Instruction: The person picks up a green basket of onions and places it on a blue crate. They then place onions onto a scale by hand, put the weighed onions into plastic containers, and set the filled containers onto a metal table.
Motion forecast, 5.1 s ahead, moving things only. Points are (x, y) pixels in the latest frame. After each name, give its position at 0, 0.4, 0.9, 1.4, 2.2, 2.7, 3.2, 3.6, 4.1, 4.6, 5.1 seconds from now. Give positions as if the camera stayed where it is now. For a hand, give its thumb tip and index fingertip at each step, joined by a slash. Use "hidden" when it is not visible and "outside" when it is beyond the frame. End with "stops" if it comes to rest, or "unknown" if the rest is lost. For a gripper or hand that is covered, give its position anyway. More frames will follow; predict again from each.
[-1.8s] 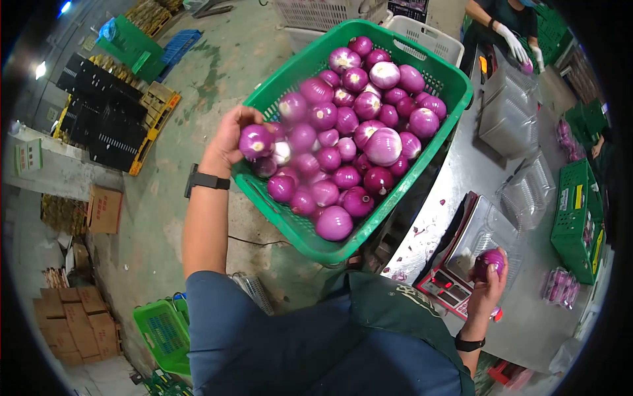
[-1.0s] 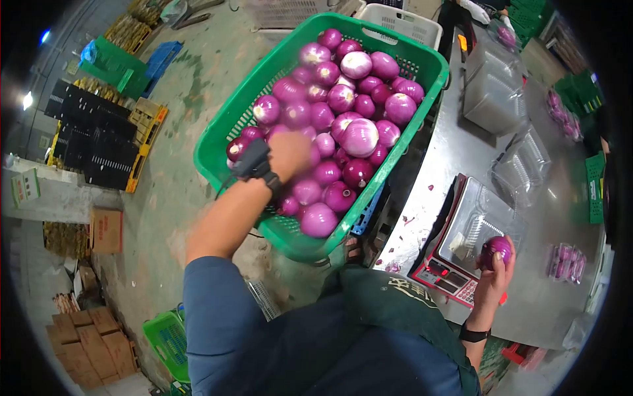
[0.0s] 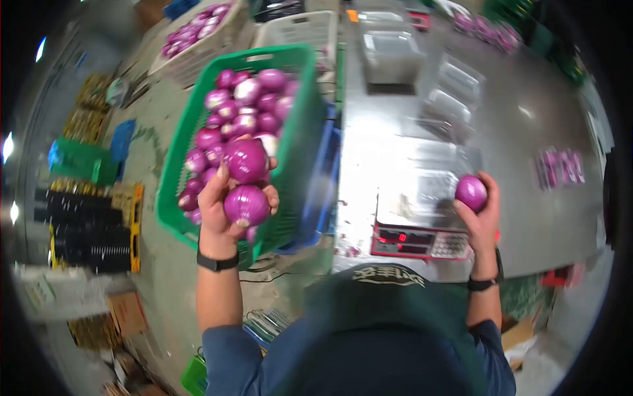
purple onion: (471, 193) (453, 192) (450, 200) (450, 200) (450, 200) (450, 200) (473, 211) (512, 216) (541, 196) stops
purple onion: (246, 206) (432, 202) (426, 200) (426, 200) (426, 200) (426, 200) (457, 204) (504, 198) (536, 174) stops
purple onion: (246, 160) (431, 163) (433, 176) (433, 176) (433, 176) (433, 176) (468, 188) (513, 193) (545, 179) stops
clear plastic clamshell container: (435, 183) (435, 183) (435, 183) (435, 180) (428, 176) (430, 190) (456, 198) (503, 204) (538, 183) (538, 183) (546, 187)
left hand: (223, 164)/(252, 143) (449, 184)/(443, 148) (452, 186)/(452, 164) (534, 379)/(561, 344) (480, 235)/(474, 206) (406, 201)/(403, 201) (437, 209)/(437, 205) (491, 219)/(486, 215) (480, 244)/(477, 238) (526, 266)/(523, 253) (545, 205)/(528, 196)
right hand: (458, 201)/(480, 174) (457, 211)/(470, 180) (479, 188)/(485, 178) (473, 160)/(475, 154) (468, 155)/(473, 133) (466, 223)/(468, 201) (497, 225)/(498, 208) (529, 211)/(521, 210) (553, 221)/(551, 223) (569, 212)/(574, 211) (579, 183)/(586, 176)

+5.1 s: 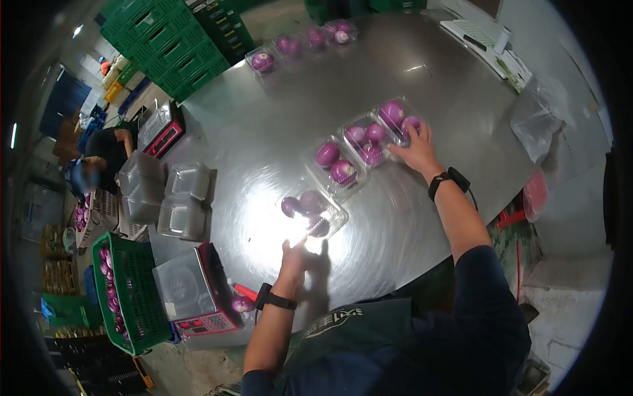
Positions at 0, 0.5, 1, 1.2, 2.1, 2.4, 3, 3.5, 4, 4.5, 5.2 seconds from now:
purple onion: (318, 226) (320, 179) (332, 73) (332, 73) hidden hidden hidden hidden hidden hidden hidden
purple onion: (291, 207) (299, 170) (312, 75) (312, 75) hidden hidden hidden hidden hidden hidden hidden
purple onion: (312, 202) (317, 166) (325, 66) (325, 66) hidden hidden hidden hidden hidden hidden hidden
clear plastic clamshell container: (310, 213) (316, 170) (324, 73) (324, 73) hidden hidden hidden hidden hidden hidden hidden
clear container of onions: (335, 165) (345, 134) (351, 32) (351, 32) hidden hidden hidden hidden hidden hidden hidden
clear container of onions: (367, 141) (365, 109) (367, 25) (367, 25) hidden hidden hidden hidden hidden hidden hidden
clear container of onions: (401, 119) (385, 85) (381, 19) (381, 19) hidden hidden hidden hidden hidden hidden hidden
clear plastic clamshell container: hidden hidden hidden hidden hidden hidden (195, 189) (185, 210) (166, 290) stops
large purple and white onion: (120, 297) (120, 297) (120, 297) (120, 297) (120, 297) (120, 297) (120, 297) (119, 299) (107, 305) (116, 323) (138, 316)
left hand: (308, 240)/(293, 238) (312, 193)/(306, 192) (320, 128)/(314, 132) (327, 167)/(329, 166) (217, 361)/(217, 356) (191, 390)/(191, 386) (122, 365)/(123, 365) (120, 306)/(113, 295) (100, 308)/(102, 296) (105, 320)/(110, 312) (125, 277)/(116, 264)
right hand: (391, 150)/(408, 124) (381, 130)/(395, 104) (386, 110)/(392, 95) (384, 152)/(389, 139) (242, 304)/(242, 293) (193, 296)/(191, 285) (170, 234)/(175, 230) (164, 269)/(164, 265) (133, 325)/(126, 312) (118, 337)/(107, 313) (126, 326)/(134, 303)

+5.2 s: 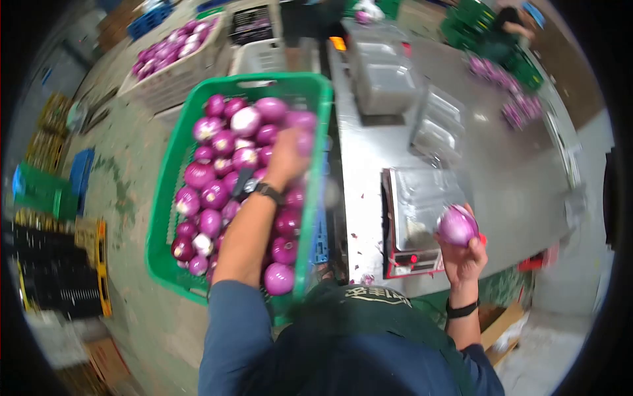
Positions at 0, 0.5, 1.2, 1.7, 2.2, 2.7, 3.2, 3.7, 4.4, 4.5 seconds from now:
clear plastic clamshell container: (427, 206) (427, 206) (427, 206) (427, 206) (427, 206) (427, 206) (427, 206) (421, 207) (447, 224) (453, 222)
large purple and white onion: (457, 227) (462, 215) (445, 217) (438, 218) (435, 216) (448, 223) (427, 220) (431, 222) (431, 222) (442, 219)
purple onion: (302, 142) (300, 207) (442, 230) (436, 218) (426, 220) (417, 222) (413, 223) (409, 217) (409, 217) (424, 213)
left hand: (310, 157)/(300, 128) (301, 211)/(297, 169) (445, 244)/(445, 216) (432, 243)/(423, 216) (439, 229)/(433, 210) (436, 230)/(431, 208) (437, 230)/(434, 213) (420, 242)/(407, 223) (420, 240)/(417, 232) (429, 237)/(425, 225)
right hand: (475, 240)/(464, 205) (468, 234)/(478, 196) (465, 234)/(467, 204) (458, 238)/(466, 205) (451, 233)/(466, 203) (477, 239)/(479, 205) (451, 220)/(454, 208) (458, 179)/(457, 172) (467, 246)/(465, 232) (473, 245)/(471, 231)

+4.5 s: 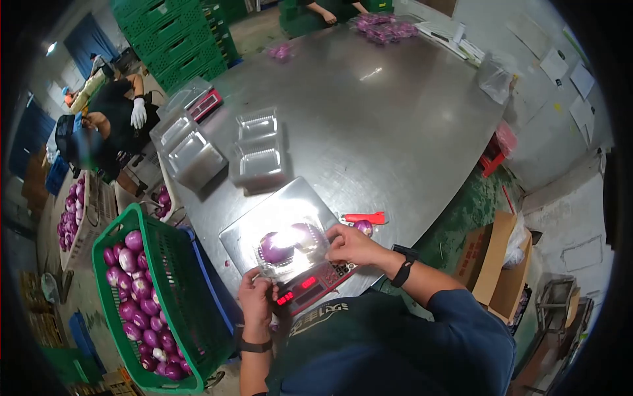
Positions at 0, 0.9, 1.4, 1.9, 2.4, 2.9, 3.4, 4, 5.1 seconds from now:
clear plastic clamshell container: (291, 247) (379, 70) hidden hidden hidden hidden hidden hidden hidden
large purple and white onion: (305, 238) (387, 70) hidden hidden hidden hidden hidden hidden hidden
purple onion: (276, 247) (375, 63) hidden hidden hidden hidden hidden hidden hidden
clear plastic clamshell container: hidden hidden (260, 148) (252, 158) (260, 244) stops
purple onion: hidden hidden hidden (138, 345) (137, 320) (172, 310) (247, 270) (281, 246) (274, 253)
purple onion with white tip: (132, 330) (132, 330) (132, 330) (132, 330) (132, 330) (132, 330) (132, 327) (129, 345) (259, 273)
left hand: (267, 280)/(261, 270) (228, 284)/(223, 280) (147, 366)/(142, 363) (131, 343)/(124, 341) (140, 318)/(131, 312) (143, 316)/(154, 308) (137, 331)/(121, 326) (120, 355)/(114, 330) (266, 277)/(241, 261)
right hand: (328, 255)/(326, 237) (351, 106)/(355, 103) (257, 184)/(262, 183) (257, 209)/(264, 201) (238, 305)/(232, 290) (169, 330)/(150, 300) (227, 271)/(230, 272) (269, 252)/(268, 233) (278, 267)/(261, 246)

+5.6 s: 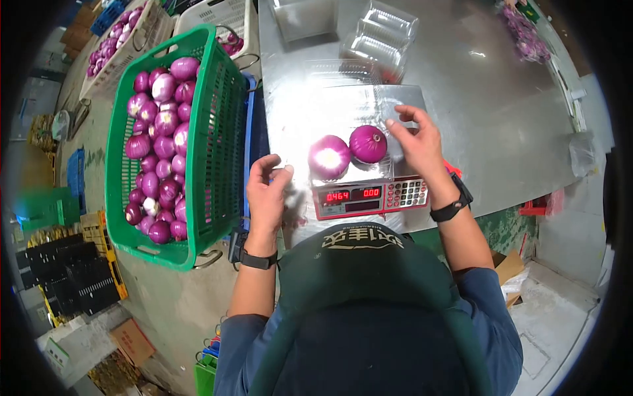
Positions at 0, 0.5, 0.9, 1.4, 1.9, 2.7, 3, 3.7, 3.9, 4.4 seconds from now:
clear plastic clamshell container: (348, 139) (351, 145) (347, 152) (416, 150) (495, 113) hidden hidden hidden hidden hidden
purple onion: (368, 144) (368, 144) (368, 144) (436, 153) (498, 122) hidden hidden hidden hidden hidden
purple onion with white tip: (329, 156) (329, 156) (329, 156) (402, 146) (488, 103) hidden hidden hidden hidden hidden
clear plastic clamshell container: hidden hidden hidden hidden hidden (374, 36) (365, 38) (358, 121) stops
purple onion: hidden hidden hidden hidden hidden hidden hidden (182, 185) (214, 175) (271, 165)
left hand: (292, 170)/(280, 158) (301, 191)/(305, 181) (315, 180)/(312, 173) (386, 167)/(380, 152) (372, 161)/(363, 149) (131, 236)/(126, 236) (159, 235)/(153, 222) (141, 191)/(175, 172) (162, 193)/(159, 175) (172, 193)/(161, 178)
right hand: (388, 124)/(396, 110) (400, 142)/(400, 103) (399, 179)/(398, 157) (455, 163)/(453, 151) (509, 121)/(496, 120) (367, 59)/(376, 62) (372, 61)/(384, 60) (202, 216)/(176, 155) (206, 205)/(206, 145) (254, 185)/(272, 135)

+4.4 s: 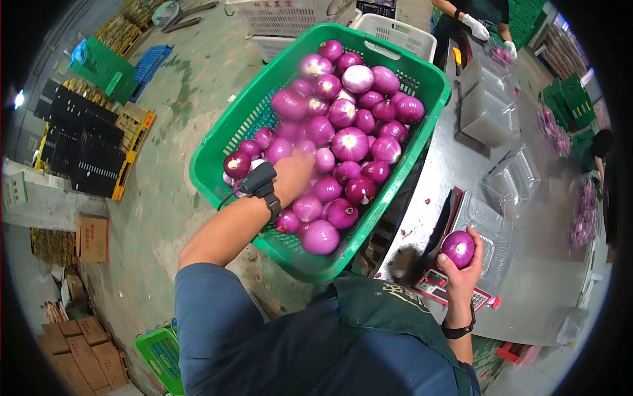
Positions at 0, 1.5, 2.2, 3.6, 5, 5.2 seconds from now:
clear plastic clamshell container: (482, 238) (482, 238) (482, 238) (506, 265) (574, 263) (577, 260)
purple onion: (458, 248) (516, 278) (516, 273) (495, 273) (571, 268) (574, 268)
purple onion: hidden (385, 141) (509, 249) (496, 252) (576, 263) (579, 260)
purple onion: hidden (351, 179) (490, 269) (479, 262) (574, 256) (576, 255)
left hand: (304, 181)/(305, 159) (376, 138)/(385, 140) (504, 264)/(514, 237) (460, 275)/(460, 266) (482, 260)/(479, 249) (466, 252)/(459, 241)
right hand: (441, 256)/(469, 228) (505, 282)/(529, 271) (507, 284)/(527, 267) (510, 266)/(521, 242) (555, 256)/(555, 256) (543, 231)/(546, 225)

